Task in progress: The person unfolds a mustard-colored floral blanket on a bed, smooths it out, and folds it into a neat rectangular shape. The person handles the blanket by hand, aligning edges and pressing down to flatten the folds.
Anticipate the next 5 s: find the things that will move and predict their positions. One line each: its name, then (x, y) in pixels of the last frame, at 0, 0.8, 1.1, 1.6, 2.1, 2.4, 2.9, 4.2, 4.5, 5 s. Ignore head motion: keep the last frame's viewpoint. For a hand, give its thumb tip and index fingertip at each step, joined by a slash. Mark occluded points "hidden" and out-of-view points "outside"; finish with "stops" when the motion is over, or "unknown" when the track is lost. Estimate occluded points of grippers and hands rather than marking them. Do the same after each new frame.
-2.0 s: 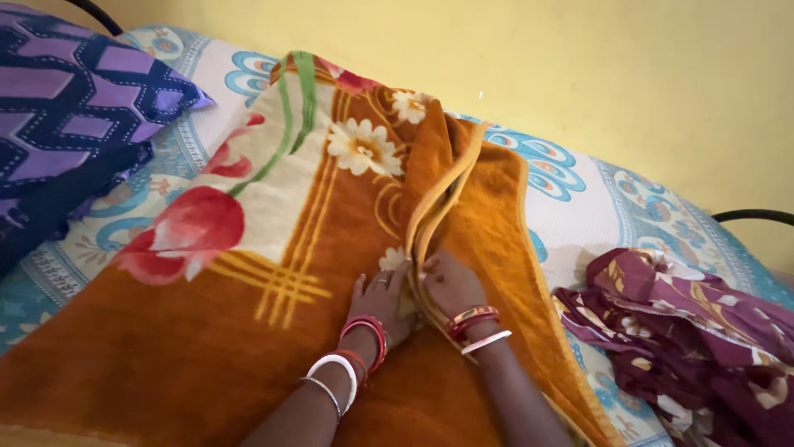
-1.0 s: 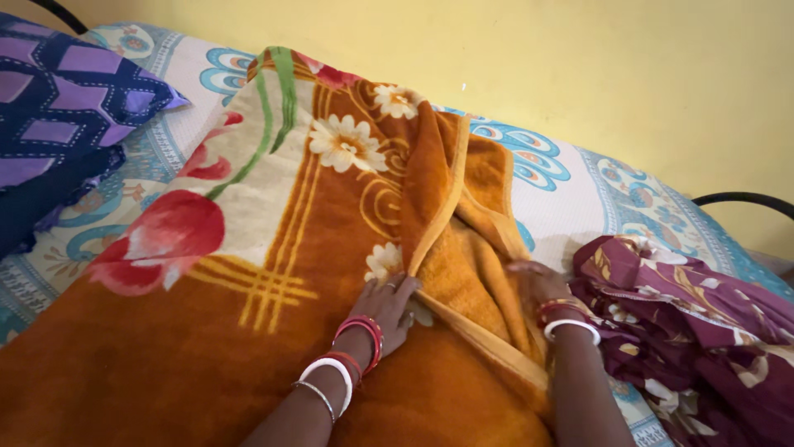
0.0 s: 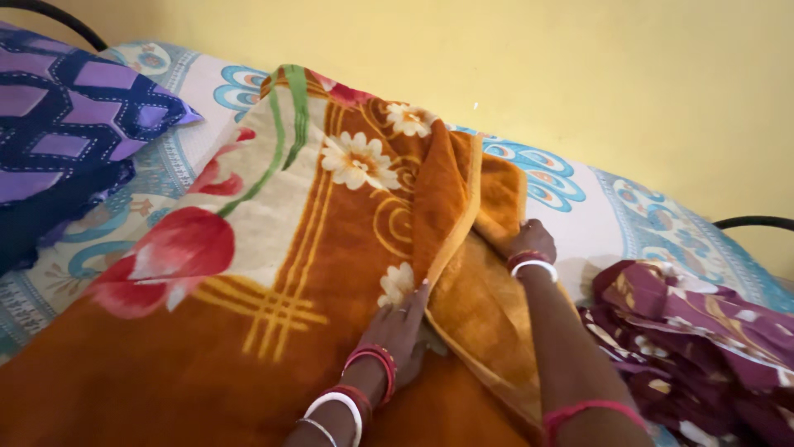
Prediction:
mustard floral blanket: (345, 279) (347, 281) (346, 284) (354, 281) (354, 281) (354, 281) (354, 281) (354, 281) (354, 281) (363, 293)
left hand: (424, 341)/(423, 277) (422, 350)/(427, 285) (422, 353)/(428, 293) (425, 350)/(433, 304) (431, 354)/(425, 299) (431, 352)/(425, 301) (411, 356)/(403, 312) (324, 410)/(302, 347) outside/(313, 398) outside/(206, 432)
right hand: (520, 229)/(526, 230) (444, 240)/(464, 226) (491, 250)/(488, 242) (493, 278)/(501, 254) (460, 304)/(469, 275) (507, 314)/(524, 293) (500, 343)/(522, 320) outside/(561, 411) outside outside

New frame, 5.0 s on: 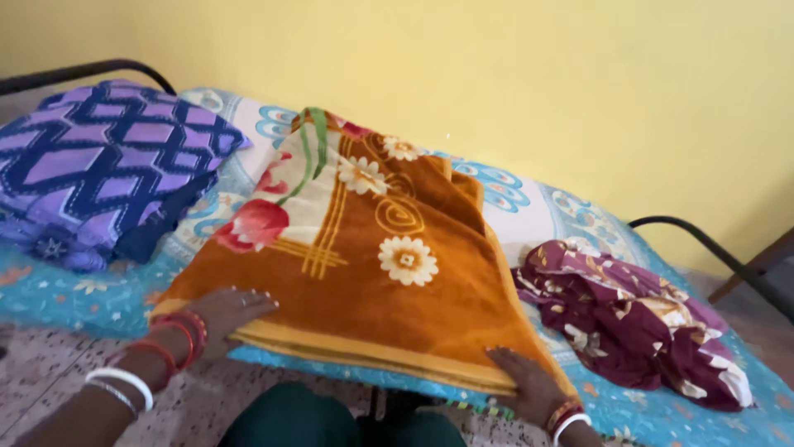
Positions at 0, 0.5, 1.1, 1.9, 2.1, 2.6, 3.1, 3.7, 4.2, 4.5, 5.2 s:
mustard floral blanket: (360, 255) (365, 251) (364, 226) (358, 250) (360, 243) (360, 235) (352, 245) (349, 241) stops
left hand: (243, 343)/(278, 300) (258, 283)/(268, 261) (214, 257)/(244, 223) (189, 261)/(226, 229) (200, 214)/(236, 175) (244, 178)/(265, 161) (264, 208)/(274, 195) (263, 174)/(266, 171) (285, 199)/(284, 189) (366, 262)/(370, 245) (371, 262)/(367, 239)
right hand: (490, 402)/(486, 345) (459, 379)/(467, 327) (554, 342)/(536, 306) (583, 350)/(579, 324) (577, 313)/(575, 295) (514, 249)/(515, 249) (483, 271)/(488, 270) (492, 244)/(493, 243) (469, 250)/(474, 244) (373, 260)/(376, 240) (481, 268)/(496, 257)

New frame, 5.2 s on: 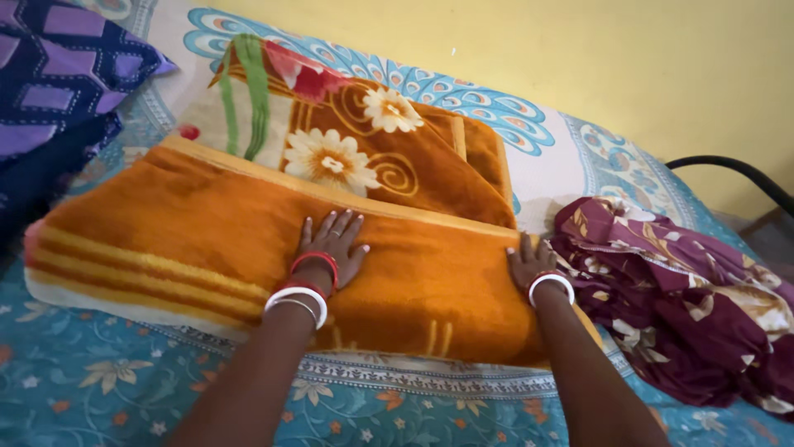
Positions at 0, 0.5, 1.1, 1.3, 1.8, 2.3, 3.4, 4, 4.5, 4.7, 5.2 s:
left hand: (364, 249)/(357, 216) (360, 249)/(361, 216) (369, 249)/(365, 218) (368, 249)/(364, 217) (363, 247)/(359, 215) (358, 247)/(362, 218) (199, 172)/(182, 142) (222, 220)/(193, 185) (378, 269)/(356, 236) (380, 277)/(357, 243) (401, 291)/(383, 256)
right hand: (505, 247)/(522, 230) (391, 240)/(406, 215) (470, 241)/(491, 223) (408, 278)/(425, 247) (499, 284)/(501, 263) (362, 247)/(377, 225) (369, 245)/(381, 219) (372, 241)/(385, 216) (407, 274)/(413, 249) (491, 280)/(502, 263) (469, 292)/(474, 267)

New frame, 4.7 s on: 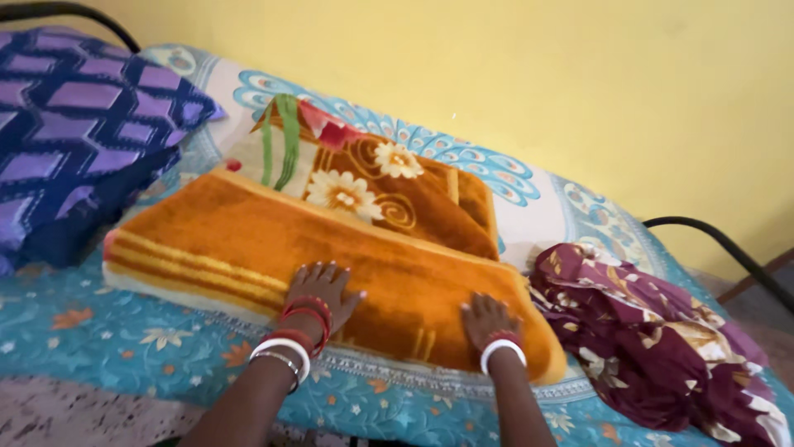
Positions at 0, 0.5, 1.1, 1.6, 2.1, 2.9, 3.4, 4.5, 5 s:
mustard floral blanket: (339, 242) (339, 242) (345, 241) (334, 263) (323, 308) (316, 282) (304, 293) (312, 283) (312, 283)
left hand: (363, 294)/(346, 265) (379, 306)/(368, 277) (234, 304)/(281, 253) (181, 310)/(239, 249) (249, 369)/(264, 323) (413, 299)/(414, 265) (412, 285)/(409, 248) (396, 250)/(386, 221) (342, 218)/(334, 194)
right hand: (461, 307)/(473, 293) (441, 316)/(449, 296) (489, 373)/(482, 307) (540, 379)/(518, 336) (528, 418)/(505, 386) (452, 238)/(464, 215) (488, 222)/(488, 203) (396, 241)/(403, 220) (401, 247)/(405, 226)

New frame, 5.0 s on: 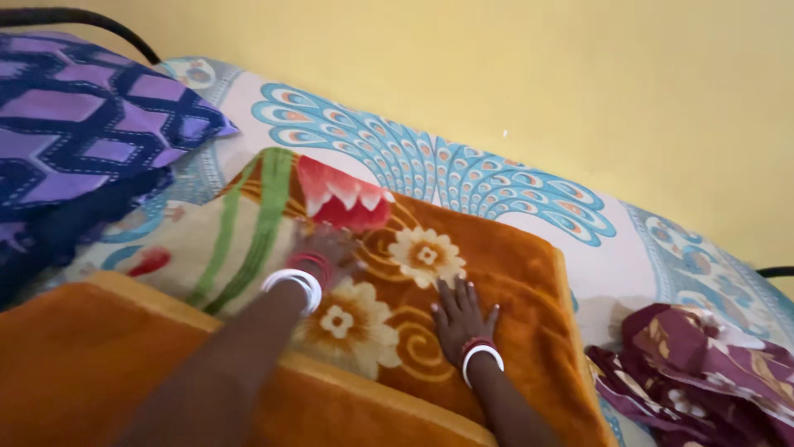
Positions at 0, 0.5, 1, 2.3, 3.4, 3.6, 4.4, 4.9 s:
left hand: (367, 268)/(360, 237) (428, 289)/(423, 258) (430, 298)/(425, 264) (375, 283)/(382, 255) (430, 306)/(421, 265) stops
right hand: (438, 310)/(445, 281) (435, 307)/(440, 279) (548, 307)/(563, 301) (448, 311)/(457, 280) (495, 299)/(516, 280) (521, 298)/(545, 281) (454, 299)/(471, 272) (504, 297)/(534, 278)

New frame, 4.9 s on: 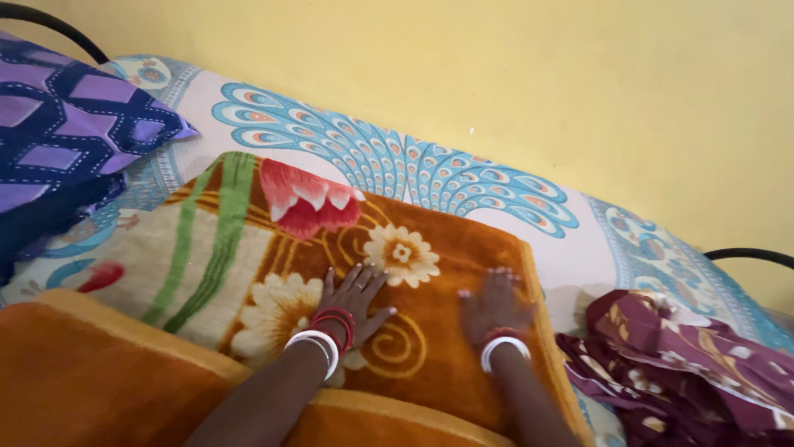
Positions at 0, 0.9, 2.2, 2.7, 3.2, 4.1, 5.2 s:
left hand: (391, 311)/(383, 272) (347, 381)/(348, 363) (174, 399)/(150, 357) (269, 440)/(252, 409) outside/(360, 443) outside outside
right hand: (466, 296)/(494, 274) (465, 388)/(479, 356) outside outside/(498, 434) outside/(399, 446) outside outside

